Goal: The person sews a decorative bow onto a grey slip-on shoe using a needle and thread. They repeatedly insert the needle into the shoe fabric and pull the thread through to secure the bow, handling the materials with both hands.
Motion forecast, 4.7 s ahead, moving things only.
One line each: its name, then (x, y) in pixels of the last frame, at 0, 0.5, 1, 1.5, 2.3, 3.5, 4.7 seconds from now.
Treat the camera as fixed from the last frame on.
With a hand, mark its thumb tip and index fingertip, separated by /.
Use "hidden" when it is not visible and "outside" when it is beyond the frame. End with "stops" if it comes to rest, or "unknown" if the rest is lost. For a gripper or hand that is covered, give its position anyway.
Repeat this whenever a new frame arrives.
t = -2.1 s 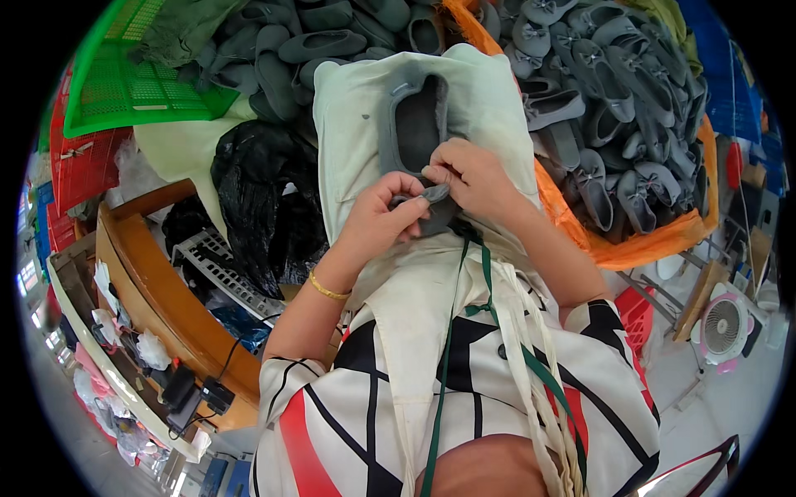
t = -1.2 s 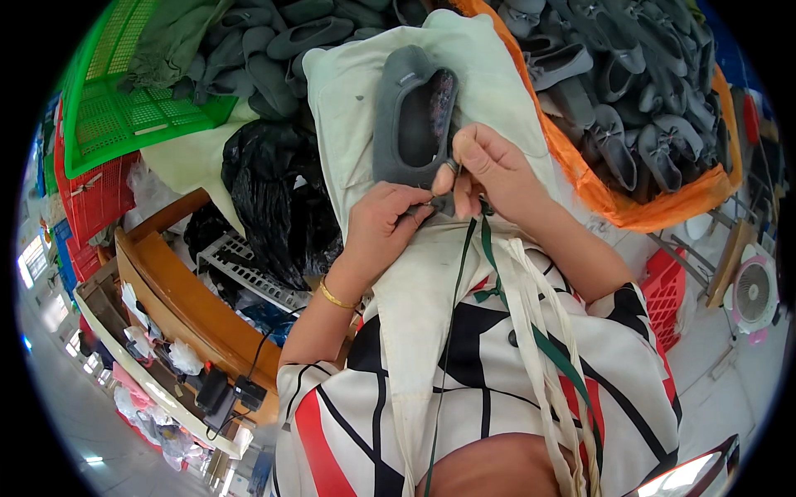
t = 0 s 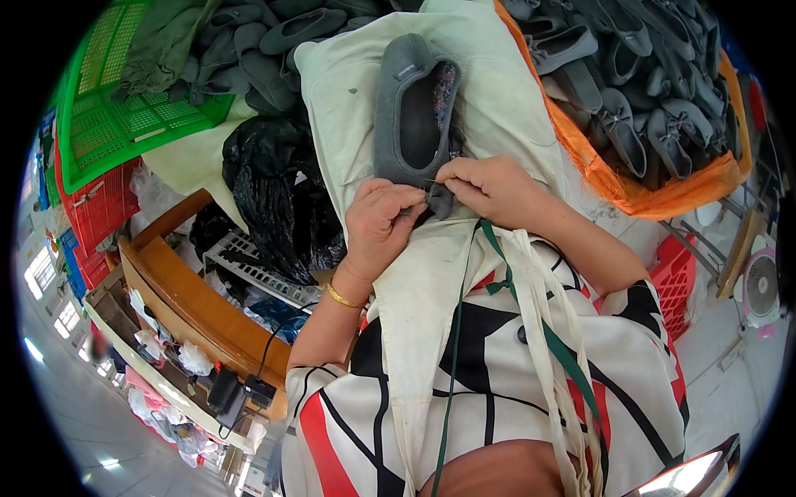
grey fabric bow: (437, 199) (437, 199) (435, 197) (436, 197) (436, 196) (422, 189) (416, 187)
sewing needle with thread: (432, 183) (430, 183) (425, 185) (405, 179) (410, 122) (428, 190) (418, 179)
right hand: (454, 185)/(446, 178) (450, 186)/(443, 180) (439, 180)/(435, 175) (422, 178)/(424, 170) (417, 132)/(419, 147) (446, 199)/(438, 191) (427, 188)/(435, 182)

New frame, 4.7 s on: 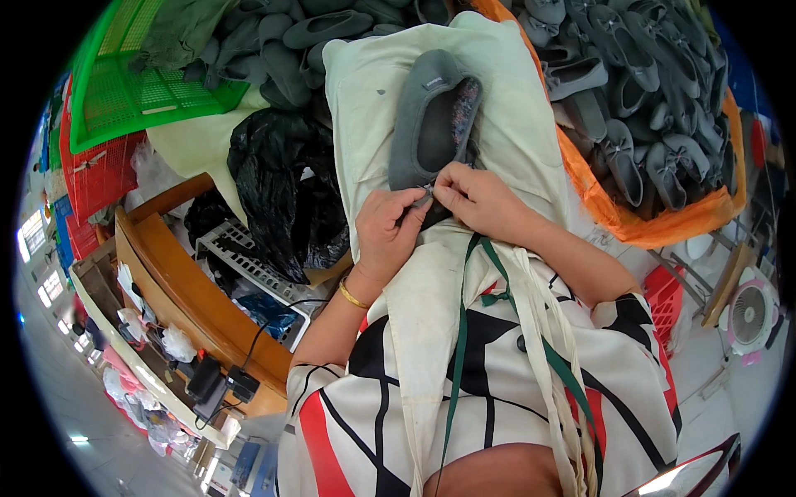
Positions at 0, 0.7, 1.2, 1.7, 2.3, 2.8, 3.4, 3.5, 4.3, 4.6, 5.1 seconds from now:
grey slip-on shoe: (433, 130) (432, 124) (436, 111) (440, 106) (438, 106) (429, 139) (379, 112) (351, 127) (375, 157) (378, 154) (381, 154)
grey fabric bow: (428, 194) hidden hidden (446, 201) (441, 204) (436, 193) (355, 160) (319, 157) (353, 124) (368, 127) (371, 131)
sewing needle with thread: (430, 186) (420, 192) (402, 149) (419, 150) (400, 128) (443, 105) (429, 169) (420, 157) hidden hidden hidden
left hand: (425, 206)/(421, 195) (425, 213)/(428, 199) (426, 211)/(434, 200) (421, 205)/(425, 193) (423, 206)/(425, 192) (421, 193)/(404, 187) (317, 164)/(297, 144) (272, 144)/(273, 112) (357, 142)/(336, 129) (363, 143)/(348, 129) (365, 144)/(354, 133)
right hand: (438, 195)/(446, 191) (432, 184)/(437, 178) (404, 138)/(415, 151) (426, 137)/(426, 155) (403, 135)/(404, 153) (459, 97)/(446, 112) (458, 126)/(447, 150) (455, 119)/(443, 140) (374, 107)/(375, 89) (388, 135)/(380, 115) (384, 134)/(387, 121)

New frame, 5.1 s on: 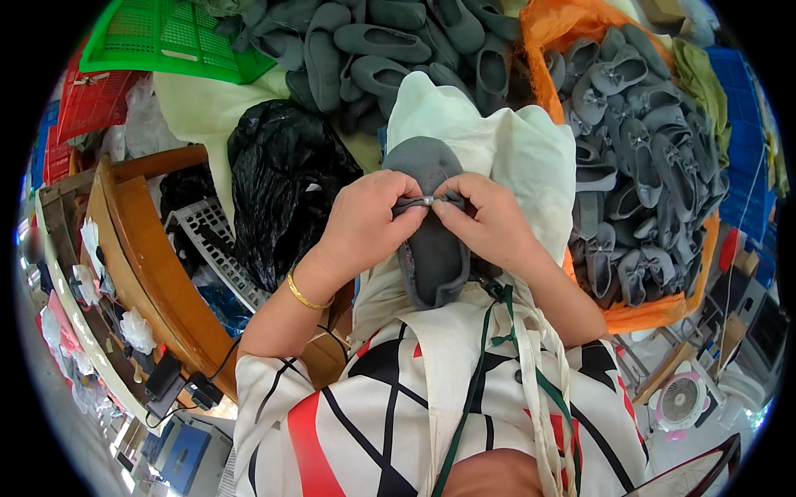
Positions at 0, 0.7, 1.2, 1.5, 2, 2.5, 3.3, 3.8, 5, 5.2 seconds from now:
grey fabric bow: (428, 201) (428, 187) (444, 190) (442, 179) (412, 180) (410, 181) (412, 180) (413, 183) (413, 181) (415, 190)
sewing needle with thread: hidden (453, 220) (463, 262) (439, 255) (442, 212) (429, 211) (429, 196) (429, 199) hidden hidden
left hand: (419, 212)/(411, 196) (418, 174)/(409, 178) (431, 197)/(421, 183) (451, 193)/(416, 178) (422, 184)/(411, 187) (419, 187)/(409, 188) (420, 185)/(419, 187) stops
right hand: (440, 210)/(444, 196) (461, 230)/(485, 238) (469, 278)/(479, 275) (435, 300)/(437, 276) (452, 228)/(445, 230) (442, 219)/(437, 223) (441, 206)/(442, 204) (446, 209)/(446, 201) (440, 187)/(448, 184) (440, 162)/(445, 159)

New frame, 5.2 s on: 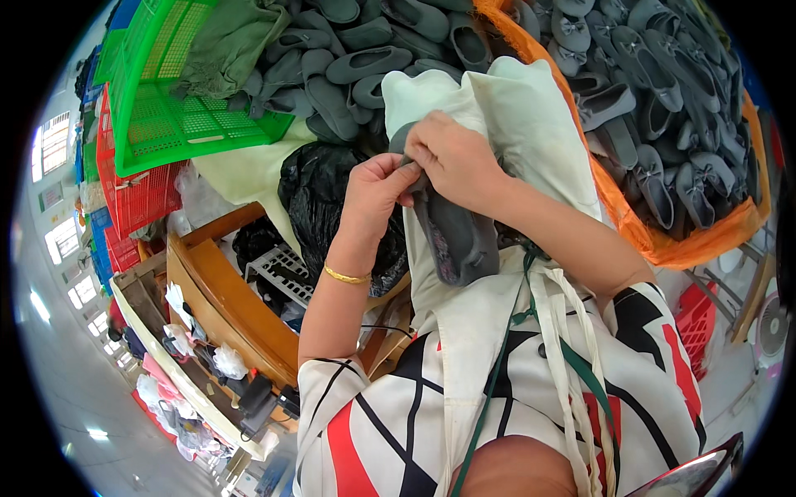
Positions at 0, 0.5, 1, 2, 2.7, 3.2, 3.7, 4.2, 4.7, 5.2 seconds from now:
grey slip-on shoe: (448, 211) (448, 205) (454, 207) (505, 237) (498, 235) (483, 270) (487, 278) (491, 272) (479, 272) (490, 269)
grey fabric bow: (413, 174) (415, 171) (450, 177) (523, 194) hidden hidden hidden hidden hidden (510, 228)
sewing needle with thread: hidden (491, 78) (516, 127) (550, 220) (534, 209) (525, 219) (518, 228) (511, 236) (496, 235) (515, 212)
left hand: (417, 167)/(420, 169) (418, 167)/(418, 169) (427, 190)/(418, 156) (521, 192)/(527, 182) (500, 195)/(513, 181) (498, 238)/(511, 223) (526, 246)/(505, 248) (502, 244)/(496, 242) (499, 238)/(498, 237) (501, 243)/(494, 245)
right hand: (413, 142)/(420, 138) (498, 86)/(491, 98) (469, 174)/(489, 165) (546, 240)/(565, 247) (534, 233)/(555, 239) (553, 265)/(565, 264) (547, 303)/(546, 299) (528, 235)/(529, 235) (509, 242)/(509, 239) (529, 216)/(532, 216)

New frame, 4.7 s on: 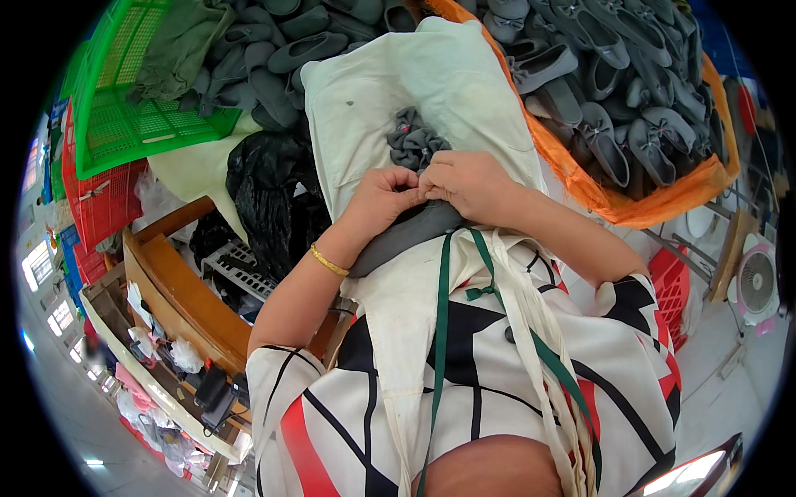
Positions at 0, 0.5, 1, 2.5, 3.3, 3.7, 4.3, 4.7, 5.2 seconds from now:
grey slip-on shoe: (408, 231) (417, 225) (423, 219) (414, 226) (438, 211) (436, 210) (431, 208) (419, 206) (428, 202)
grey fabric bow: hidden (434, 180) (436, 174) hidden (436, 174) (437, 171) (437, 167) (430, 154) (434, 155)
sewing needle with thread: (418, 188) (439, 164) hidden hidden hidden hidden (471, 105) hidden hidden
thread snips on green ribbon: (464, 205) (464, 205) (464, 205) (464, 205) (464, 205) (464, 205) (464, 205) (464, 205) (479, 196)
left hand: (426, 194)/(425, 193) (426, 196)/(419, 199) (436, 184)/(416, 180) (434, 187)/(432, 187) (439, 192)/(426, 194) (435, 183)/(432, 183) (430, 173)/(421, 161) (427, 158)/(411, 142) (429, 156)/(413, 142)
right hand: (432, 193)/(432, 190) (453, 166)/(457, 167) (469, 163)/(473, 164) (436, 188)/(439, 183) (451, 163)/(451, 158) (453, 146)/(453, 148) (468, 119)/(471, 109) (470, 198)/(482, 191) (470, 216)/(481, 193)

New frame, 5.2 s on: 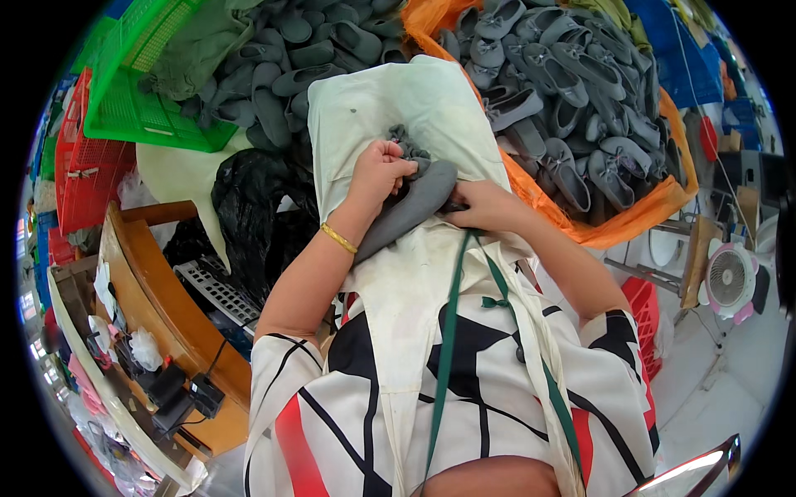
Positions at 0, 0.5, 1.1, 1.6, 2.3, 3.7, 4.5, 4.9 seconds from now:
grey slip-on shoe: (410, 207) (406, 217) (407, 215) (406, 215) (423, 195) (386, 163) (593, 84) (593, 84)
grey fabric bow: (419, 165) (424, 177) (423, 178) (424, 178) (423, 173) (384, 187) (569, 63) (569, 63)
thread snips on green ribbon: (455, 206) (446, 182) (435, 182) (432, 184) (452, 168) hidden (455, 184) (455, 184)
left hand: (415, 165)/(402, 153) (416, 170)/(405, 160) (415, 171)/(403, 163) (417, 168)/(405, 160) (423, 206)/(411, 193) (382, 185)/(388, 173) (405, 150)/(398, 140) (395, 135)/(385, 132)
right hand: (449, 219)/(458, 204) (442, 188)/(456, 178) (435, 186)/(452, 181) (434, 187)/(449, 180) (456, 134)/(451, 142) (416, 166)/(434, 167) (542, 131)/(535, 133) (460, 136)/(459, 142)

